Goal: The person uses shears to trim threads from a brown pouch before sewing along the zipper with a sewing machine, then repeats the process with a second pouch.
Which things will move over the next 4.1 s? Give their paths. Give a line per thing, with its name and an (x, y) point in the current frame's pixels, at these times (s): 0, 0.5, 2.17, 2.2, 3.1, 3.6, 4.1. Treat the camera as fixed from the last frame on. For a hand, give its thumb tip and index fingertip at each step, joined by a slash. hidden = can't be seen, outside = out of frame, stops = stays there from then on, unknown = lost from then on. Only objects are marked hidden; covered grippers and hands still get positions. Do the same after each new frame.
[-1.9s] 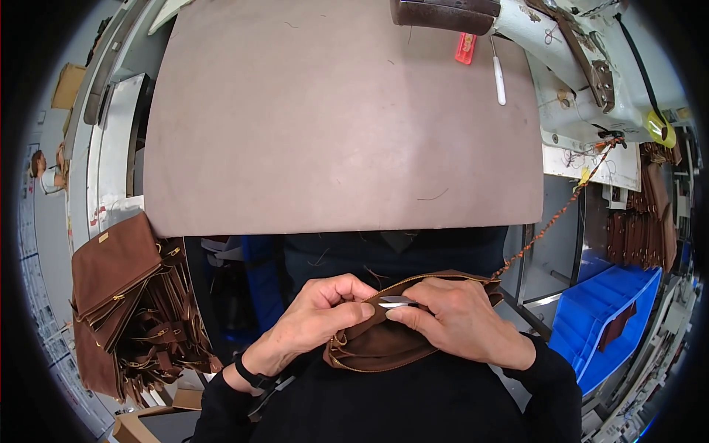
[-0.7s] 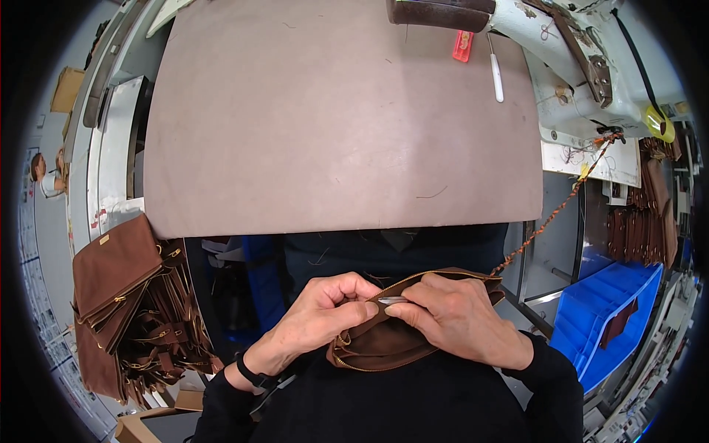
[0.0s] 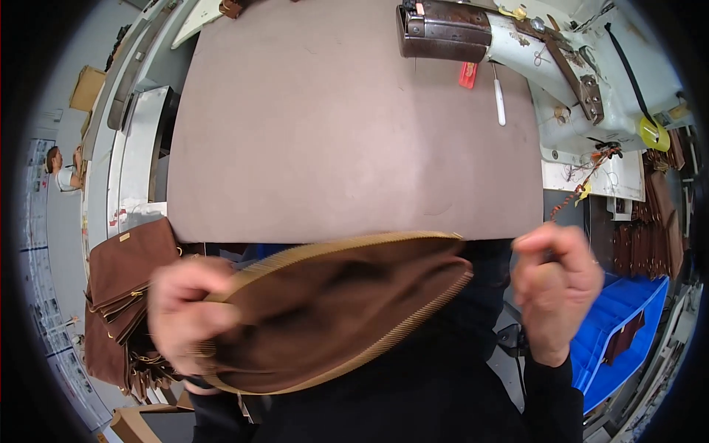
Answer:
brown zippered pouch: (330, 312) (340, 154) (339, 156) (339, 157) (340, 160) (337, 164) (292, 313)
metal thread snips: (429, 271) (454, 232) (402, 218) (402, 218) (394, 209) (475, 165) (475, 165)
left hand: (221, 313)/(233, 300) (393, 218)/(398, 195) (369, 218)/(368, 229) (369, 219)/(368, 229) (373, 221)/(369, 234) (283, 259)/(249, 224) (274, 316)/(254, 271)
right hand: (518, 268)/(525, 229) (427, 229)/(428, 219) (393, 226)/(406, 208) (394, 228)/(408, 209) (397, 225)/(411, 223) (380, 234)/(391, 229) (351, 325)/(358, 264)

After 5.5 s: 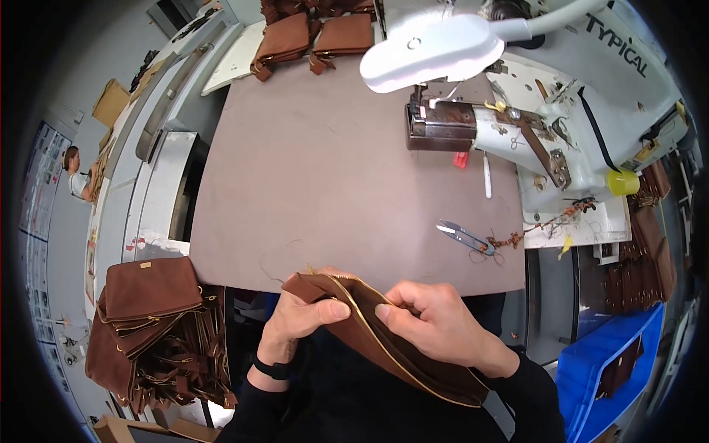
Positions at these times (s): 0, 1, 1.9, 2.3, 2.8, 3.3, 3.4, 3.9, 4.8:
brown zippered pouch: (382, 338) (389, 342) (404, 320) (405, 324) (407, 325) (407, 326) (407, 326) (389, 311) (354, 301)
metal thread snips: (465, 237) (465, 237) (440, 277) (427, 308) (426, 310) (427, 311) (426, 310) (488, 220) (488, 220)
left hand: (345, 307)/(353, 284) (361, 324)/(366, 303) (387, 293)/(397, 279) (392, 295)/(403, 279) (395, 298)/(408, 283) (396, 297)/(409, 282) (396, 298)/(408, 282) (355, 267)/(378, 250) (300, 266)/(307, 280)
right hand: (389, 313)/(381, 307) (391, 320)/(378, 315) (449, 285)/(446, 277) (425, 320)/(438, 308) (425, 320)/(441, 314) (427, 322)/(441, 314) (427, 321)/(440, 314) (456, 269)/(467, 230) (367, 297)/(388, 308)

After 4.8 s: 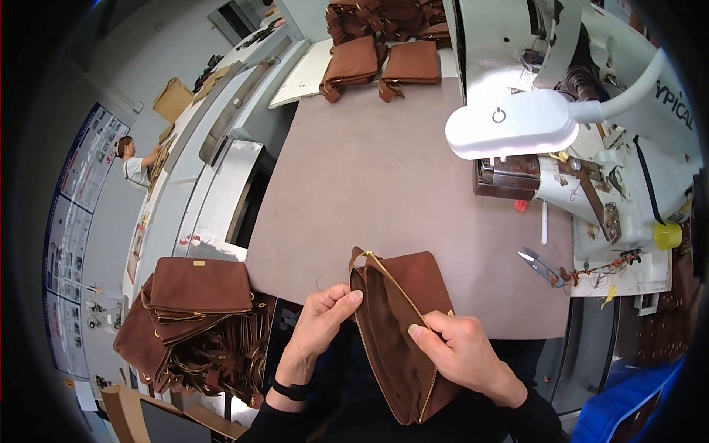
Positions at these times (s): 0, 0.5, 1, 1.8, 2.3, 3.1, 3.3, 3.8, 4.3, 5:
brown zippered pouch: (403, 332) (407, 331) (418, 330) (458, 336) (441, 359) (436, 380) (444, 392) (468, 406) (459, 302) (457, 295)
left hand: (357, 292)/(361, 305) (358, 295)/(366, 309) (374, 312)/(375, 322) (443, 294)/(447, 276) (436, 358)/(458, 325) (443, 350)/(434, 368) (453, 365)/(442, 384) (400, 430)/(404, 406) (348, 233)/(347, 254) (404, 227)/(426, 229)
right hand: (416, 331)/(434, 342) (425, 329)/(442, 340) (449, 317)/(456, 311) (484, 317)/(475, 320) (482, 364)/(478, 361) (435, 380)/(455, 355) (452, 390)/(466, 374) (513, 401)/(517, 397) (549, 361)/(559, 366) (521, 386)/(527, 390)

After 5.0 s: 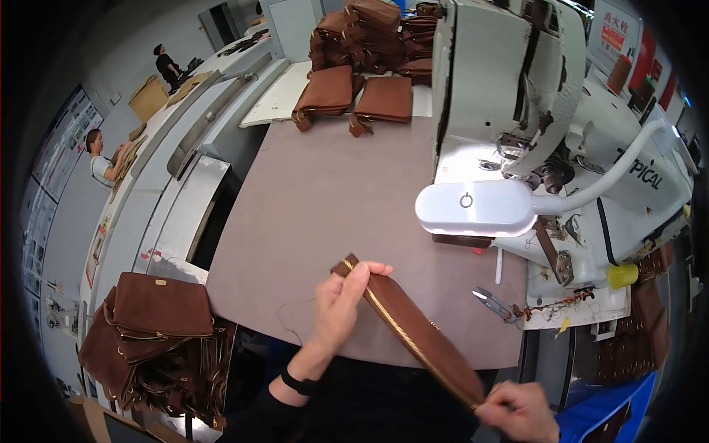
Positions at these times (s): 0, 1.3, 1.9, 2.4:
brown zippered pouch: (414, 332) (416, 368) (407, 370) (382, 359)
left hand: (366, 269)/(386, 270) (423, 323)/(422, 316) (410, 339)/(424, 314) (387, 362)/(398, 347)
right hand: (477, 411)/(483, 414) (433, 322)/(436, 318) (404, 377)/(424, 353) (394, 380)/(397, 359)

